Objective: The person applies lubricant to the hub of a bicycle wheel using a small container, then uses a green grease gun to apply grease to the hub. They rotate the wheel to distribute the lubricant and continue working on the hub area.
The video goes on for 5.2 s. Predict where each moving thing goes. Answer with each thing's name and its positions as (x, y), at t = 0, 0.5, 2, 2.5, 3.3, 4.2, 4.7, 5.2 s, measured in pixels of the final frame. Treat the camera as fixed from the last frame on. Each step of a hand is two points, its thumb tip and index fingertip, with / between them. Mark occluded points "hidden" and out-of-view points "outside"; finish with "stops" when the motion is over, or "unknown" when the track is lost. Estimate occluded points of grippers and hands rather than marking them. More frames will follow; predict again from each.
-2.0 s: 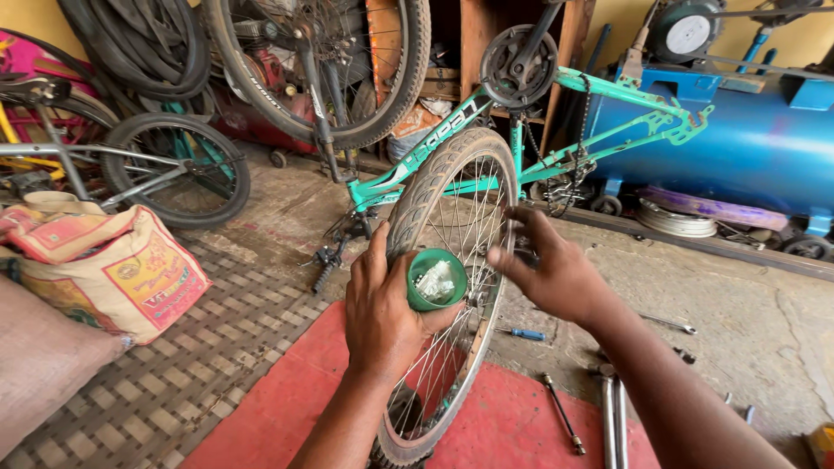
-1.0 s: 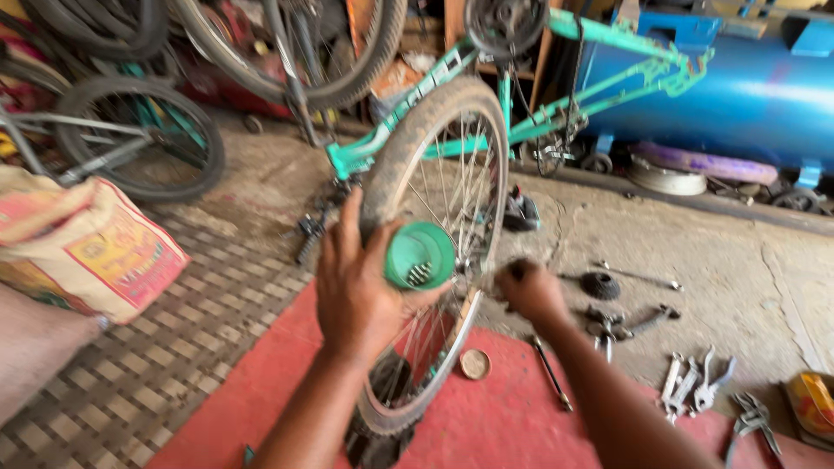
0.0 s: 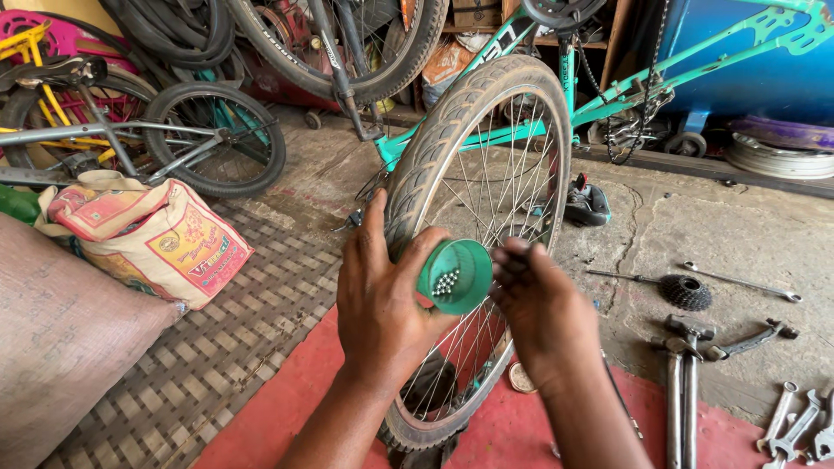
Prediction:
bicycle wheel: (476, 248) (505, 235) (512, 266) (480, 287) (420, 275) (411, 278) (410, 276) (410, 271)
small green plastic container: (455, 276) (467, 267) (612, 422) stops
handful of steel ball bearings: (446, 283) hidden hidden hidden (495, 348) (476, 345) (487, 343) (490, 342)
left hand: (474, 291)/(442, 231) (443, 265)/(463, 229) (456, 272)/(469, 219) (403, 278)/(348, 212) (309, 242)/(267, 208) (299, 250)/(260, 215) (301, 249)/(260, 214) (301, 245)/(257, 208)
right hand: (542, 250)/(510, 245) (528, 261)/(487, 248) (649, 426)/(647, 423) (582, 368)/(579, 370) (490, 318)/(485, 316) (467, 322)/(478, 322) (481, 323)/(486, 318) (485, 316)/(483, 316)

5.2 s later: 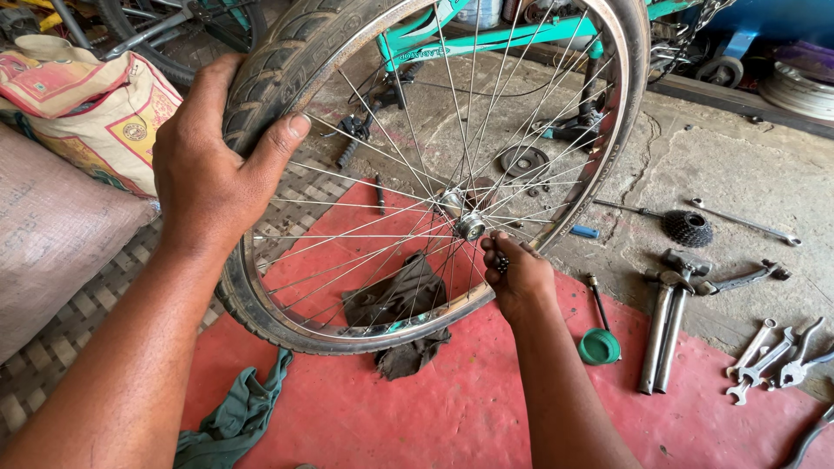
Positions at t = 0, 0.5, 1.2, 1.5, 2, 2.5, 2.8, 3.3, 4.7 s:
bicycle wheel: (434, 169) (436, 171) (437, 170) (421, 181) (417, 185) (411, 185) stops
left hand: (303, 125)/(246, 72) (304, 123)/(246, 71) (300, 157)/(247, 103) (323, 131)/(273, 71) (335, 88)/outside (333, 92)/outside (334, 94)/outside (333, 95)/outside (327, 104)/outside
right hand: (499, 236)/(496, 237) (483, 238)/(487, 234) (507, 257)/(509, 246) (515, 237)/(511, 240) (481, 238)/(479, 235) (478, 238)/(480, 238) (474, 244)/(474, 239) (469, 241)/(479, 240) (516, 246)/(512, 236)

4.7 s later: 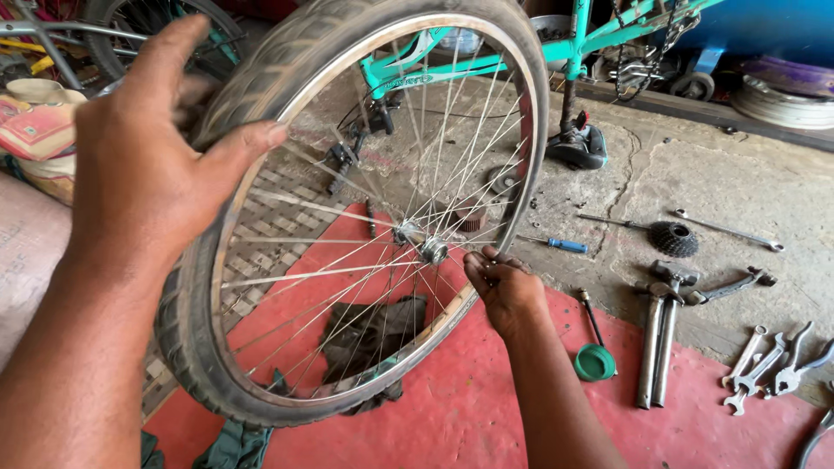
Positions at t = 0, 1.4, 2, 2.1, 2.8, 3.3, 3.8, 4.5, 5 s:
bicycle wheel: (365, 215) (352, 197) (352, 197) (353, 197) (359, 203) (332, 221) (366, 201) (378, 200) (381, 194)
left hand: (278, 140)/(194, 36) (281, 107)/(209, 24) (286, 106)/(217, 21) (288, 107)/(218, 21) (282, 164)/(203, 53) (213, 211)/(155, 128) (217, 83)/(202, 95) (237, 74)/(217, 96) (186, 162)/(151, 125)
right hand: (492, 261)/(488, 251) (430, 259)/(431, 255) (429, 261)/(440, 260) (428, 262)/(440, 262) (468, 270)/(472, 259) (471, 259)/(465, 256) (447, 262)/(449, 260) (430, 263)/(441, 266) (479, 270)/(483, 264)

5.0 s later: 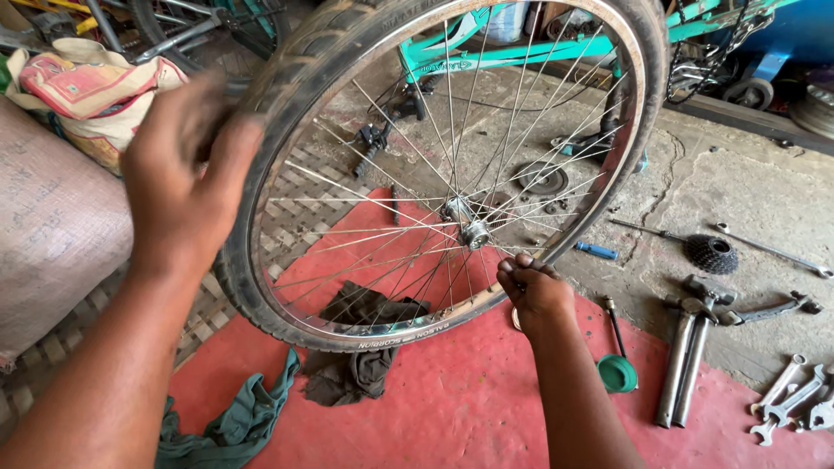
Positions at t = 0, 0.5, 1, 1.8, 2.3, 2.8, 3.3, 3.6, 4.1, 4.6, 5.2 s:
bicycle wheel: (443, 176) (425, 181) (458, 173) (449, 172) (448, 169) (458, 162) (459, 164) (463, 164) (453, 167) (444, 170) (437, 177)
left hand: (249, 122)/(214, 80) (323, 116)/(272, 63) (385, 54)/(325, 23) (367, 56)/(320, 10) (286, 236)/(247, 164) (376, 98)/outside (370, 97)/(325, 2) (376, 97)/(330, 1) (348, 141)/(276, 28) (317, 155)/(256, 62) (329, 113)/(260, 29)
right hand: (517, 266)/(521, 260) (505, 259)/(499, 250) (484, 251)/(489, 248) (487, 256)/(495, 256) (507, 263)/(505, 262) (499, 247)/(498, 241) (499, 238)/(500, 234) (494, 234)/(504, 235) (507, 260)/(509, 251) (507, 241)/(506, 244) (472, 244)/(479, 246)

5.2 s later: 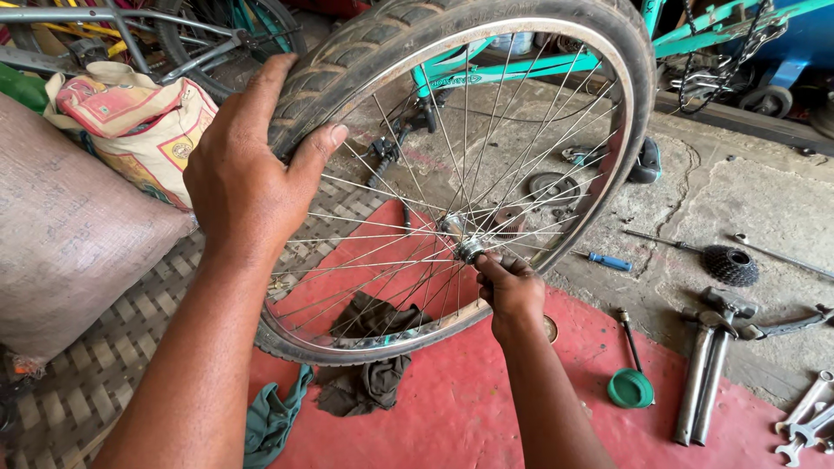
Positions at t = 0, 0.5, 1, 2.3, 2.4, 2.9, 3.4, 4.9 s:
bicycle wheel: (446, 193) (447, 190) (476, 182) (462, 182) (463, 182) (479, 178) (439, 179) (413, 174)
left hand: (343, 132)/(281, 56) (343, 130)/(282, 44) (324, 256)/(276, 179) (340, 129)/(302, 48) (341, 128)/(303, 47) (335, 189)/(281, 112) (336, 83)/(285, 63) (301, 91)/(270, 78)
right hand: (481, 258)/(489, 259) (481, 265)/(494, 264) (523, 282)/(518, 280) (491, 252)/(504, 254) (492, 250)/(504, 252) (528, 278)/(531, 266) (513, 249)/(500, 245) (461, 240)/(453, 224)

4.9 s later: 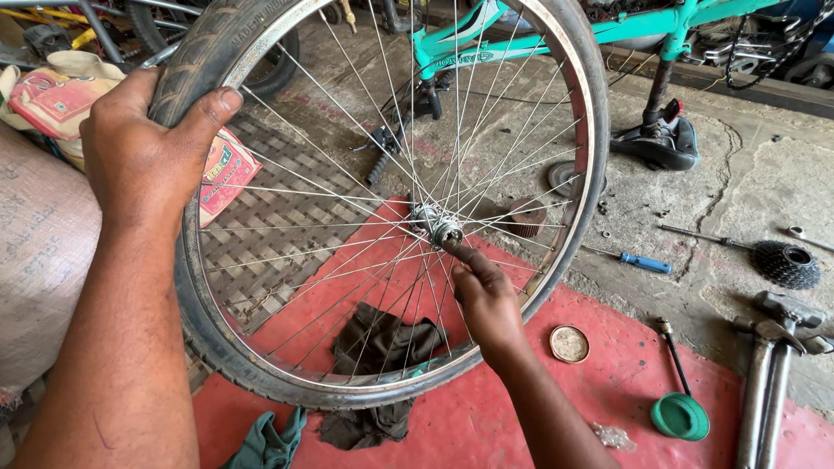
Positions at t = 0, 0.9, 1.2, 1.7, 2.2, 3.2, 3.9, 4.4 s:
bicycle wheel: (394, 195) (391, 194) (364, 228) (665, 259) (516, 295) (391, 208) (381, 188) (371, 184)
left hand: (234, 99)/(193, 83) (231, 94)/(188, 85) (250, 87)/(203, 76) (719, 130)/outside (727, 112)/outside (397, 9)/outside (357, 11)/outside (313, 15)/outside
right hand: (460, 267)/(450, 246) (513, 265)/(503, 260) (541, 244)/(515, 247) outside outside (515, 262)/(512, 255) (492, 258)/(499, 259) (502, 264)/(501, 258)

